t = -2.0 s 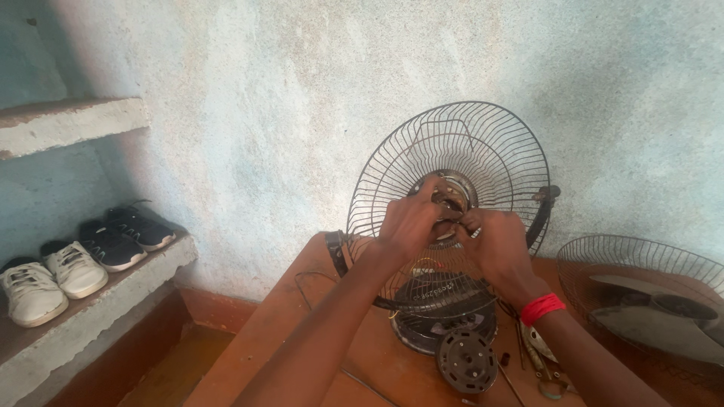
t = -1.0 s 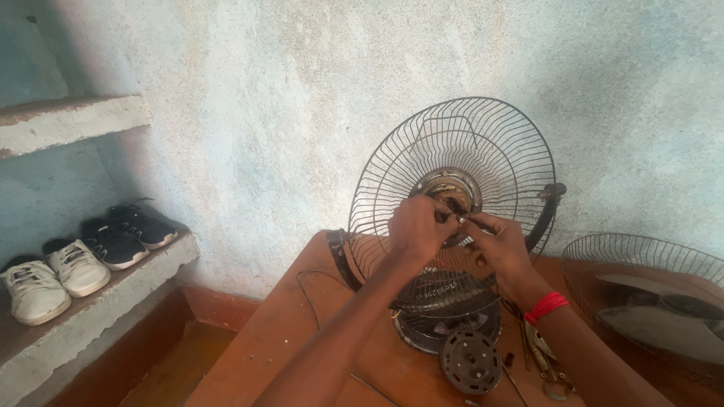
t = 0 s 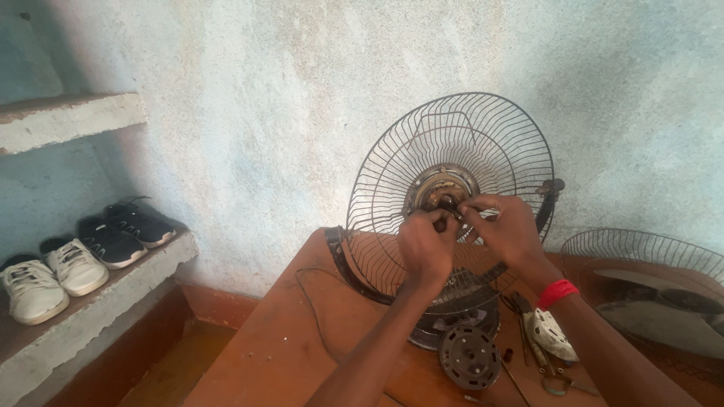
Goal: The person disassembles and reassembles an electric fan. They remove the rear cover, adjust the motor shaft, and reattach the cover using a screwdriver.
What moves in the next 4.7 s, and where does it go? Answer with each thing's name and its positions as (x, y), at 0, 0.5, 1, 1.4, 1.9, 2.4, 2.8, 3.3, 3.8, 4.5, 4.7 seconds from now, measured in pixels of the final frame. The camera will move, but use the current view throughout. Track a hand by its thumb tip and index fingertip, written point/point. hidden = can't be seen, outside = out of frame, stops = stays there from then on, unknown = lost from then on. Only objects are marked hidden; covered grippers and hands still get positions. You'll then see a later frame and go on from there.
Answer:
left hand: (454, 217)/(450, 218) (437, 219)/(435, 220) (429, 223)/(426, 222) (430, 207)/(429, 203) (426, 114)/(403, 108) (416, 145)/(403, 127) (418, 143)/(402, 132) stops
right hand: (465, 215)/(461, 209) (455, 224)/(459, 213) (453, 215)/(461, 217) (446, 220)/(464, 211) (451, 213)/(465, 223) (457, 225)/(468, 200) (449, 218)/(468, 214) (462, 225)/(469, 213) (450, 212)/(469, 229) (450, 214)/(470, 219) (457, 226)/(465, 210)

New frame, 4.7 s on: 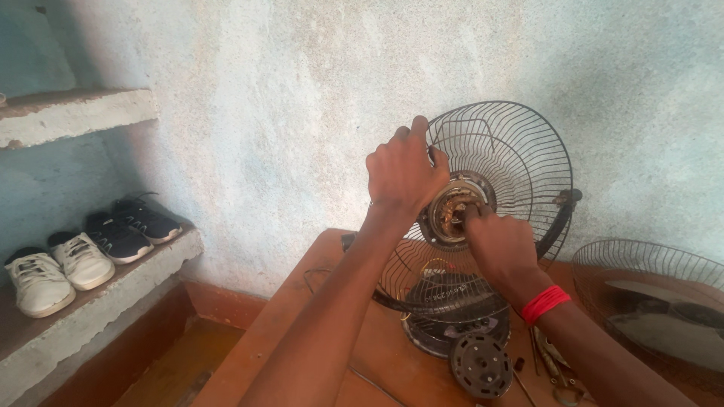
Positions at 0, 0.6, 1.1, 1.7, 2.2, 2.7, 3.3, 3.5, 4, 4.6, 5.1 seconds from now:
right hand: (469, 232)/(477, 216) (474, 232)/(478, 214) (463, 222)/(483, 225) (460, 220)/(480, 240) (463, 219)/(478, 227) (474, 235)/(482, 221) (463, 217)/(471, 236) (466, 230)/(477, 216) (460, 221)/(476, 227) (462, 227)/(481, 220) (464, 217)/(475, 227)

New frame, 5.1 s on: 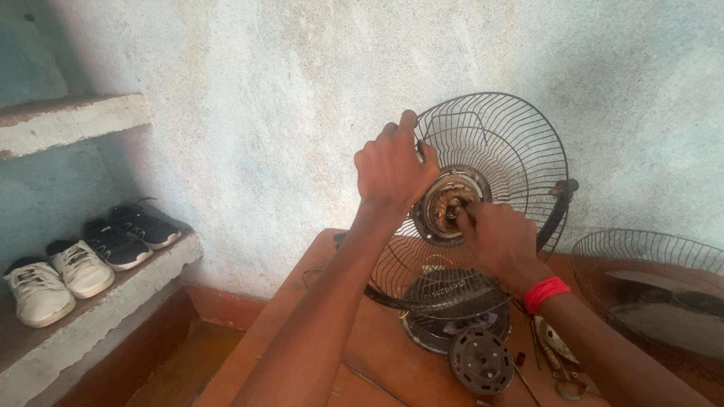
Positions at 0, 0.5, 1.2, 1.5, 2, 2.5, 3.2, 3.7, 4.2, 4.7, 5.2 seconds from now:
right hand: (459, 213)/(471, 222) (462, 223)/(474, 214) (463, 226)/(473, 211) (457, 220)/(473, 212) (459, 210)/(477, 226) (458, 217)/(475, 215) (475, 228)/(477, 221) (453, 221)/(474, 216) (453, 215)/(476, 221) (454, 213)/(467, 227) (464, 233)/(469, 207)

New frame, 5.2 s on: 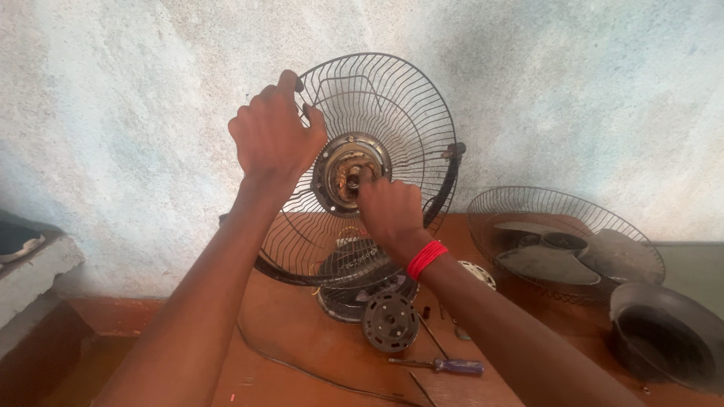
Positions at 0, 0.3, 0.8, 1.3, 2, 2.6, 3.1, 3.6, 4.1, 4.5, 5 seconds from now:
right hand: (368, 198)/(372, 173) (356, 183)/(377, 196) (364, 190)/(376, 172) (362, 186)/(377, 179) (361, 184)/(376, 181) (361, 191)/(376, 185) (363, 190)/(374, 185) (362, 195)/(372, 177) (361, 192)/(381, 198) (360, 194)/(374, 173) (368, 199)/(377, 175)

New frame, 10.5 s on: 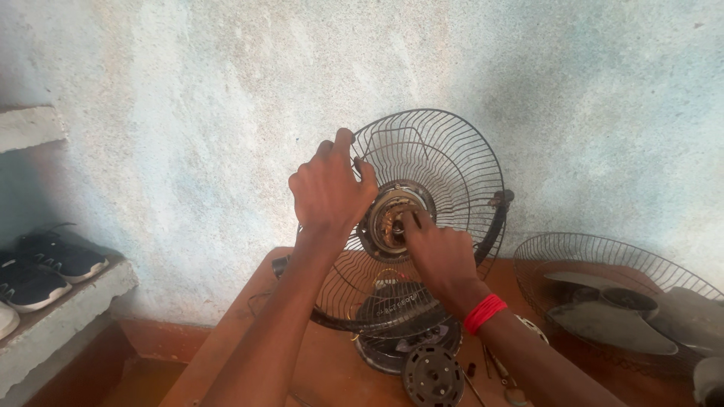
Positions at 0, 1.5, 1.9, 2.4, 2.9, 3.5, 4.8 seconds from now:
right hand: (419, 243)/(418, 217) (402, 237)/(418, 223) (400, 235)/(419, 224) (405, 225)/(422, 245) (406, 238)/(417, 228) (405, 232)/(416, 223) (402, 233)/(421, 234)

